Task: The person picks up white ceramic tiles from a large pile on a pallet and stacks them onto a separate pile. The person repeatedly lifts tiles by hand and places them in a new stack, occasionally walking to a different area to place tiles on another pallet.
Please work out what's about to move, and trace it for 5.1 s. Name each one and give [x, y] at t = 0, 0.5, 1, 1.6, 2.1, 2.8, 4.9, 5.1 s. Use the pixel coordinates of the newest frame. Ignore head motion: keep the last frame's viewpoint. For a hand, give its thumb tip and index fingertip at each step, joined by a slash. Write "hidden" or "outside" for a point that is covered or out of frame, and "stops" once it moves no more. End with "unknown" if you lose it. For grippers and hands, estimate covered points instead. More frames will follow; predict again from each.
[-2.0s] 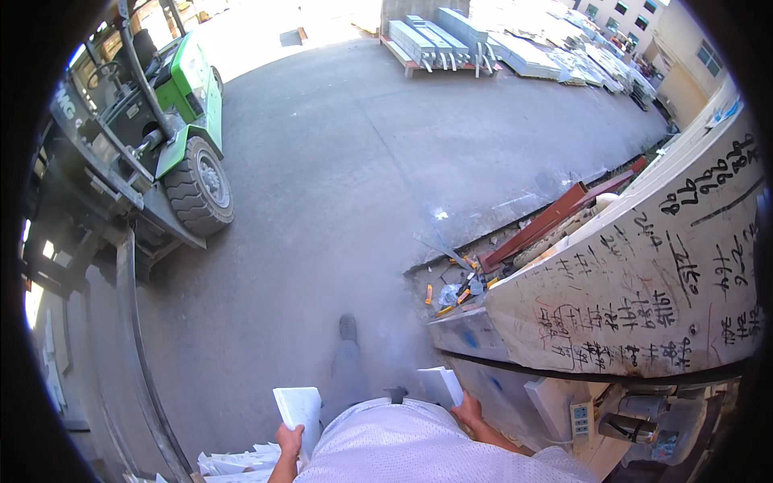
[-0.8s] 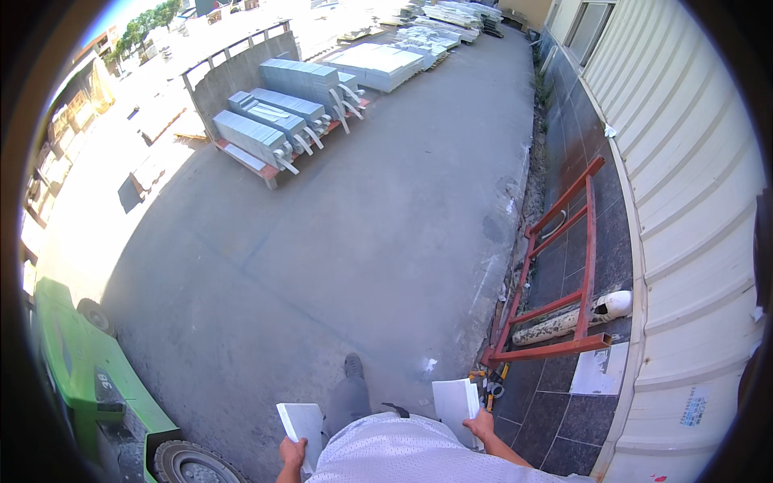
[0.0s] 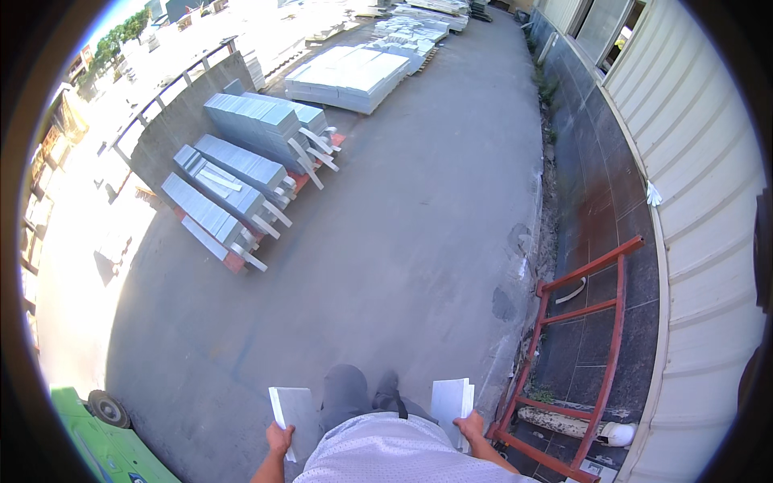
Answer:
stack of white square tiles: [294, 419] [316, 268] [337, 157] [350, 105] [377, 60] [416, 37] [430, 30] [431, 27]
stack of white square tiles: [452, 408] [461, 293] [454, 184] [445, 105] [455, 92] [482, 69] [424, 43] [424, 43]
left hand: [293, 428]/[281, 427] [311, 292]/[299, 293] [329, 183]/[317, 185] [345, 126]/[337, 127] [368, 73]/[361, 76] [409, 46]/[403, 48] [433, 30]/[431, 32] [432, 30]/[429, 33]
right hand: [455, 421]/[469, 416] [462, 301]/[475, 302] [455, 185]/[464, 190] [446, 103]/[455, 108] [456, 89]/[462, 94] [483, 66]/[486, 70] [443, 46]/[443, 48] [452, 44]/[452, 46]

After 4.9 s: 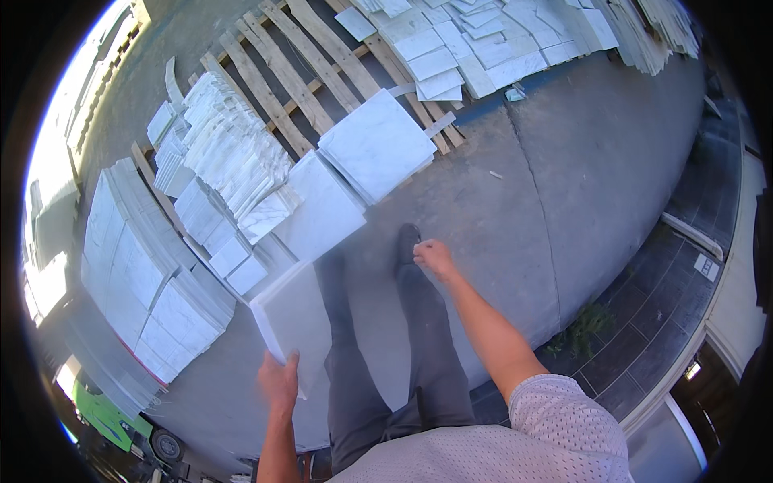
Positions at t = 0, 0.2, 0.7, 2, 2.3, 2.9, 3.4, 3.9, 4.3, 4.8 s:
stack of white square tiles: [294, 324] [342, 265] [404, 147] [355, 220] [355, 220] hidden hidden hidden hidden hidden
left hand: [292, 354]/[280, 350] [331, 286]/[313, 282] [370, 138]/[359, 128] [346, 434]/[349, 431] [342, 446]/[347, 443] [317, 440]/[321, 438] [267, 471]/[269, 468] [242, 464]/[245, 462] [238, 469]/[239, 467] [229, 470]/[230, 469]
right hand: [414, 239]/[414, 241] [423, 294]/[422, 292] [473, 333]/[470, 331] [374, 344]/[378, 335] [333, 375]/[339, 368] [188, 406]/[189, 402] [196, 422]/[201, 420] [182, 430]/[183, 428] [185, 450]/[185, 447] [179, 441]/[180, 436]

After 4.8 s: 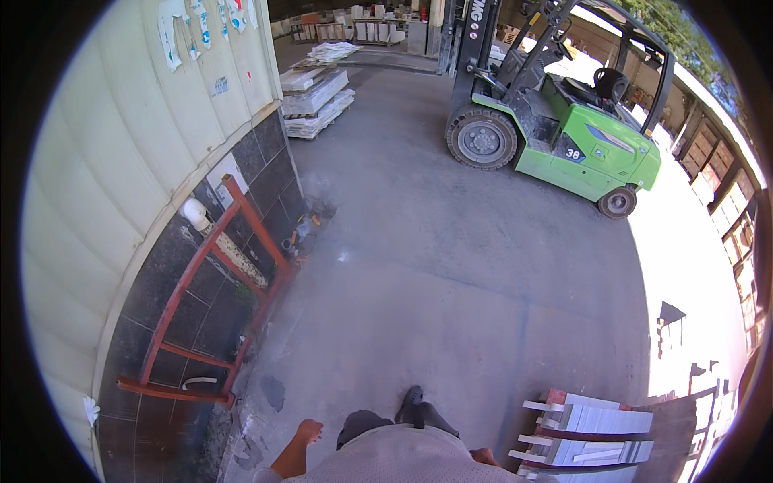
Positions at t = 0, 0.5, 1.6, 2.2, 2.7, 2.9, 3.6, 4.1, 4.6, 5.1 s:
left hand: [320, 422]/[320, 426] [329, 324]/[329, 330] [321, 176]/[320, 178] [302, 146]/[304, 150] [277, 145]/[279, 147] [256, 140]/[258, 143] [227, 133]/[229, 137] [254, 132]/[256, 135] [264, 129]/[266, 132] [262, 127]/[265, 129]
right hand: [469, 449]/[467, 451] [444, 240]/[443, 243] [379, 119]/[379, 123] [368, 126]/[370, 129] [301, 99]/[302, 103] [302, 107]/[304, 110] [277, 111]/[278, 114] [266, 112]/[268, 115] [261, 119]/[263, 120] [260, 119]/[262, 120]

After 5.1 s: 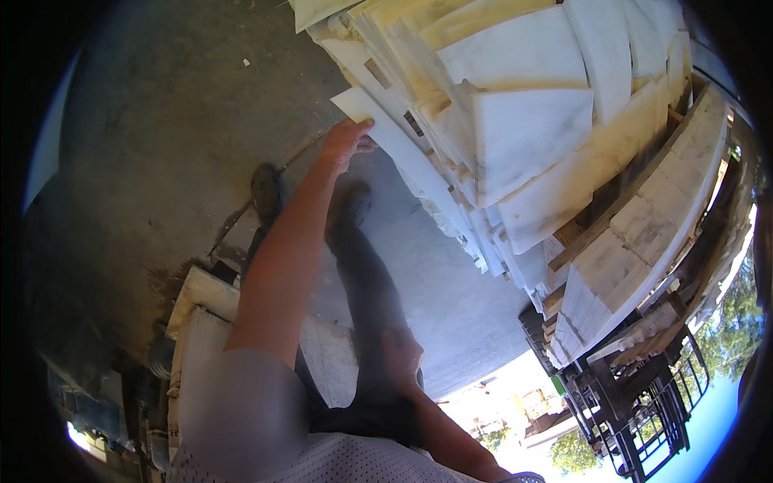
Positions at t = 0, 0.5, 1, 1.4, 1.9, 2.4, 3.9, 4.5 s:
left hand: [373, 117]/[376, 123] [377, 146]/[372, 150] [191, 276]/[188, 275] [89, 276]/[98, 274] unknown
right hand: [388, 332]/[392, 325] [387, 329]/[390, 323] [371, 304]/[375, 294] [340, 260]/[339, 257] [296, 12]/[297, 28] unknown

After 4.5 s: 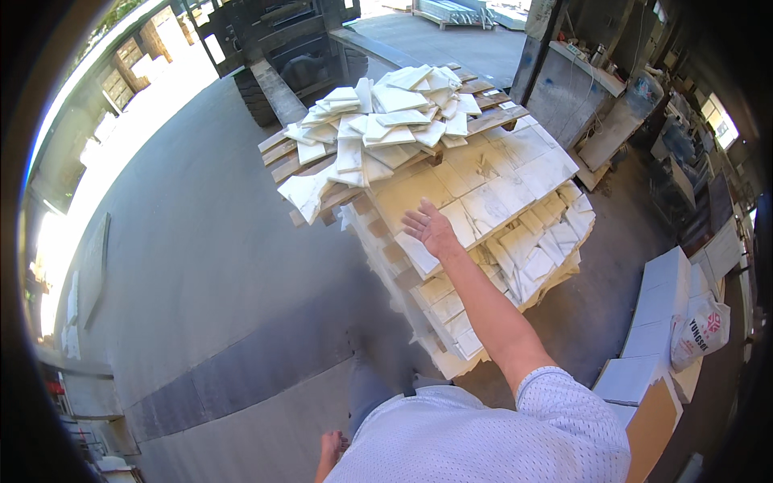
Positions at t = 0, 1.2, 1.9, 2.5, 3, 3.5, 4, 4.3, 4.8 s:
bunch of broken white tile pieces: [386, 132] [390, 141] [391, 146] [389, 163] [393, 220] [451, 340] [456, 304] [454, 302] [451, 293]
left hand: [339, 430]/[341, 432] [291, 324]/[294, 330] [309, 135]/[305, 124] [330, 133]/[331, 114] [402, 153]/[402, 131] [398, 146]/[397, 122] stops
right hand: [425, 201]/[417, 207] [408, 132]/[416, 138] [402, 140]/[409, 143] [390, 161]/[396, 166] [396, 230]/[404, 230] [452, 343]/[454, 344] [437, 313]/[431, 313] [457, 320]/[468, 327] [447, 311]/[463, 312]

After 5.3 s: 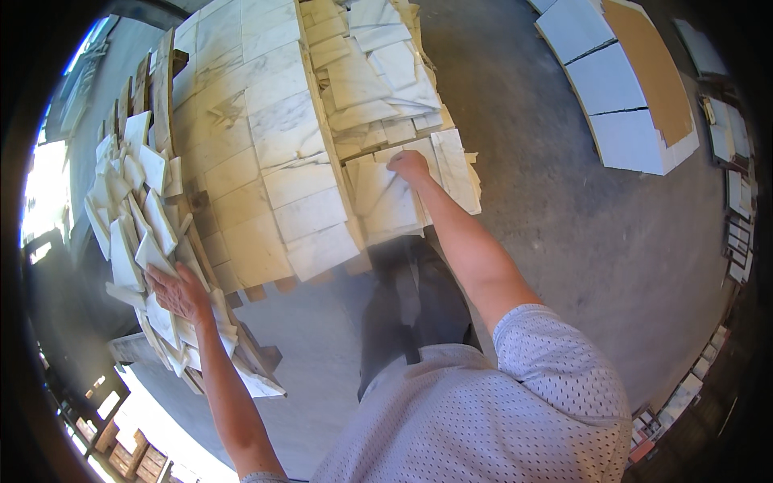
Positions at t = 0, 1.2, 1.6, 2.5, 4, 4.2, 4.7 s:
small white tile offcut: [153, 256] [157, 294] [442, 232] [416, 190] [290, 303] stops
angular white tile piece: [126, 296] [126, 296] [126, 296] [126, 296] [135, 287] [135, 271] [130, 331]
left hand: [175, 263]/[146, 265] [178, 291]/[155, 286] [416, 253]/[406, 230] [370, 306]/[364, 298] [122, 279]/[124, 292] [122, 262]/[124, 283] [127, 343]/[130, 332]
right hand: [390, 169]/[394, 165] [395, 270]/[394, 261] [410, 243]/[401, 239] [435, 213]/[444, 196] [377, 204]/[374, 182] [380, 230]/[377, 212] [322, 261]/[317, 245]

